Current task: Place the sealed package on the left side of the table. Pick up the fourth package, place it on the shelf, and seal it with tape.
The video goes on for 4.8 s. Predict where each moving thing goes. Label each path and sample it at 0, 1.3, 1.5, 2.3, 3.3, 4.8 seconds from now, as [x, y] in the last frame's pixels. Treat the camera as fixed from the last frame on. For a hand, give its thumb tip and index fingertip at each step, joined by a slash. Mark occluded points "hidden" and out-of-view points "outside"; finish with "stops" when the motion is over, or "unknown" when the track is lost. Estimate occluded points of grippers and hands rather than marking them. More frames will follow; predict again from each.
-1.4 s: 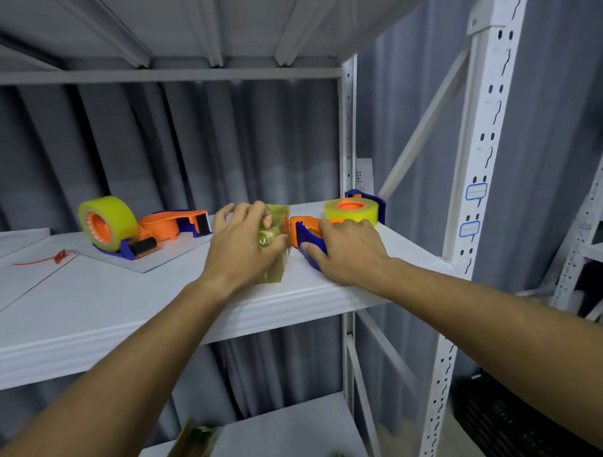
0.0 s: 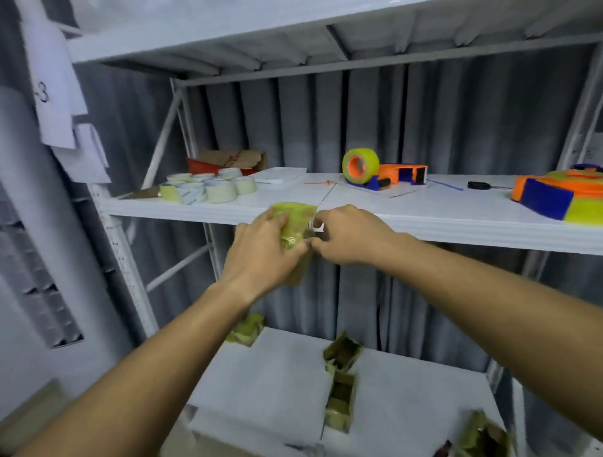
small yellow-taped package: [291, 237] [192, 331] [196, 342] [215, 338] [216, 344] hidden
left hand: [310, 239]/[293, 222] [203, 337]/[187, 328] [204, 350]/[190, 339] [218, 350]/[207, 338] [216, 355]/[213, 346] [356, 397]/[334, 375]
right hand: [304, 240]/[316, 232] [204, 332]/[211, 330] [210, 345]/[217, 338] [227, 343]/[231, 336] [229, 346]/[234, 341] [345, 366]/[352, 362]

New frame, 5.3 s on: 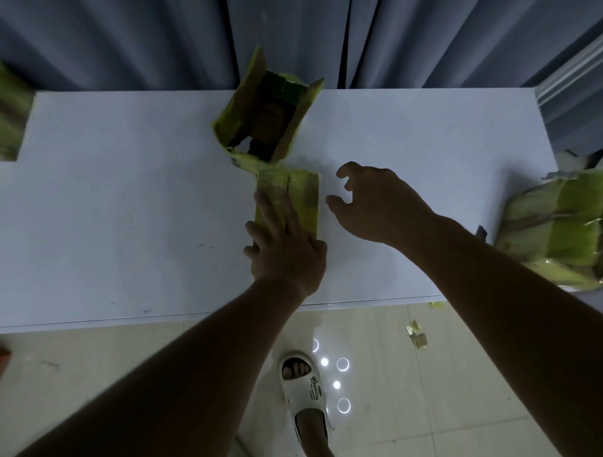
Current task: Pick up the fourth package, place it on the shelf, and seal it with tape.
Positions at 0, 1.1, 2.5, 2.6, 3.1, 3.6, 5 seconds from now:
brown printed carton with yellow tape: [287, 215] outside hidden hidden hidden hidden [264, 381]
left hand: [317, 237]/[278, 193] [389, 435]/[368, 264] unknown
right hand: [326, 196]/[340, 173] outside/[499, 391] unknown

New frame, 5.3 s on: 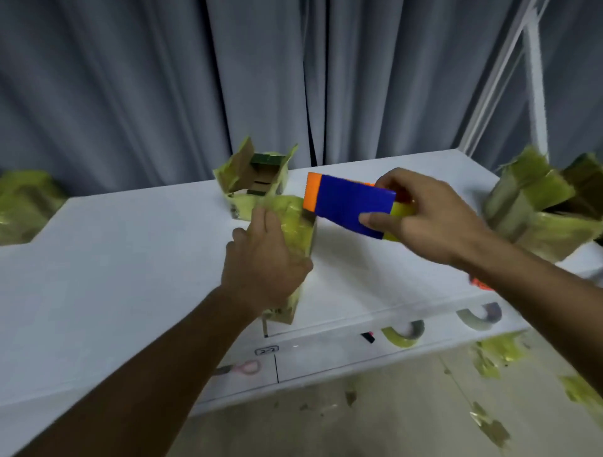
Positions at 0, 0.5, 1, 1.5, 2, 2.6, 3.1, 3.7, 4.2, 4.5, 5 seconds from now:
brown printed carton with yellow tape: [285, 254] [291, 281] [297, 301] [304, 309] [304, 306] [304, 292] [303, 298] [301, 301] [302, 300] [302, 285] [306, 290]
blue and orange tape dispenser: [360, 204] [379, 233] [346, 219] [318, 220] [316, 220] [314, 214] [317, 226] [343, 247] [338, 245] [366, 252] [365, 248]
left hand: [313, 257]/[275, 218] [284, 248]/[294, 262] [290, 280]/[283, 278] [302, 290]/[299, 286] [270, 265]/[265, 262] [250, 242]/[257, 226] [248, 242]/[255, 239] [256, 246]/[267, 222] [279, 291]/[278, 233] [287, 276]/[278, 221] [308, 288]/[304, 227]
right hand: [362, 215]/[374, 199] [406, 184]/[391, 192] [360, 157]/[349, 179] [327, 167]/[312, 187] [320, 168]/[306, 189] [315, 164]/[304, 183] [302, 170]/[302, 188] [335, 185]/[329, 208] [322, 184]/[321, 201] [357, 190]/[353, 210] [355, 188]/[353, 205]

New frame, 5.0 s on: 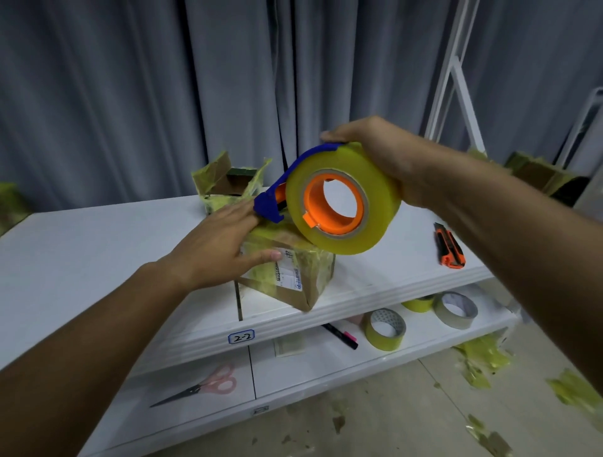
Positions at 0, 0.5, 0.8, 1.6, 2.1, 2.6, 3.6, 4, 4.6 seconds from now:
brown printed carton with yellow tape: [281, 260] [294, 257] [292, 257] [294, 255] [300, 256] [300, 257] [293, 246] [284, 250] [281, 267]
blue and orange tape dispenser: [334, 198] [360, 199] [370, 218] [408, 243] [455, 255] [416, 237] [428, 235] [367, 256] [344, 234]
left hand: [282, 251]/[278, 202] [283, 248]/[277, 205] [296, 262]/[297, 217] [316, 257]/[313, 211] [329, 256]/[329, 216] [326, 248]/[332, 217] [303, 238]/[307, 221] [264, 245]/[287, 225] [257, 206]/[281, 214]
right hand: [319, 133]/[320, 160] [343, 135]/[347, 155] [359, 157]/[354, 181] [396, 189]/[391, 207] [438, 200]/[435, 217] [374, 192]/[384, 214] [395, 179]/[415, 192] [345, 200]/[364, 223] [349, 189]/[348, 209]

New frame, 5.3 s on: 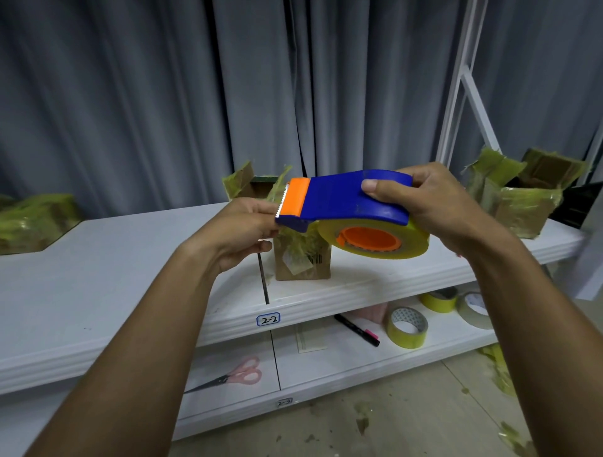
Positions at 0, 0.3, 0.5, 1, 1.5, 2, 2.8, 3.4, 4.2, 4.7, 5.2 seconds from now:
brown printed carton with yellow tape: [301, 245] [301, 245] [301, 245] [301, 245] [301, 245] [305, 229] [317, 225] [318, 223] [320, 223] [319, 225] [308, 237]
blue and orange tape dispenser: [358, 213] [353, 208] [350, 201] [348, 186] [391, 197] [386, 203] [409, 203] [421, 212] [403, 232] [387, 231] [391, 229]
left hand: [289, 219]/[299, 218] [282, 204]/[292, 207] [282, 208]/[291, 214] [271, 196]/[284, 205] [272, 212]/[269, 224] [277, 223]/[293, 212] [287, 226]/[300, 206] [322, 223]/[322, 224] [321, 222]/[321, 229] [336, 222]/[326, 221] [268, 225]/[286, 209]
right hand: [370, 182]/[363, 194] [360, 179]/[358, 190] [352, 170]/[351, 183] [346, 152]/[343, 165] [388, 163]/[386, 178] [379, 169]/[381, 183] [401, 176]/[401, 190] [413, 188]/[408, 201] [383, 218]/[404, 212] [361, 215]/[385, 218] [364, 212]/[390, 214]

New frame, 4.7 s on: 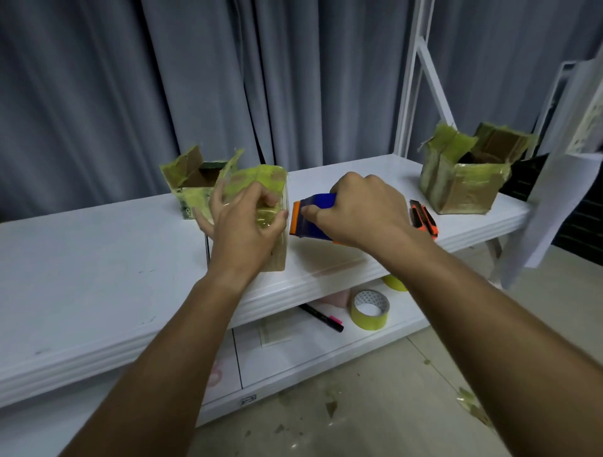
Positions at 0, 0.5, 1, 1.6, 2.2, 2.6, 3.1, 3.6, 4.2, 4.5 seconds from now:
brown printed carton with yellow tape: [256, 217] [248, 230] [235, 228] [223, 227] [261, 247] stops
blue and orange tape dispenser: [337, 217] [340, 215] [355, 221] [353, 216] [337, 209] [325, 196] [307, 194] [303, 193] [305, 193] [334, 198]
left hand: [283, 210]/[272, 209] [206, 218]/[227, 198] [232, 225]/[261, 191] [283, 221]/[259, 194] [239, 228]/[254, 202] [220, 205]/[239, 173] [235, 191]/[254, 197] [229, 188]/[250, 189] [231, 182]/[248, 192] [224, 183]/[229, 201]
right hand: [309, 201]/[335, 202] [308, 198]/[339, 198] [316, 200]/[346, 197] [316, 189]/[348, 198] [314, 162]/[338, 189] [314, 145]/[326, 176] [307, 149]/[313, 177] [304, 147]/[309, 173] [307, 150]/[312, 176] [332, 159]/[339, 181]

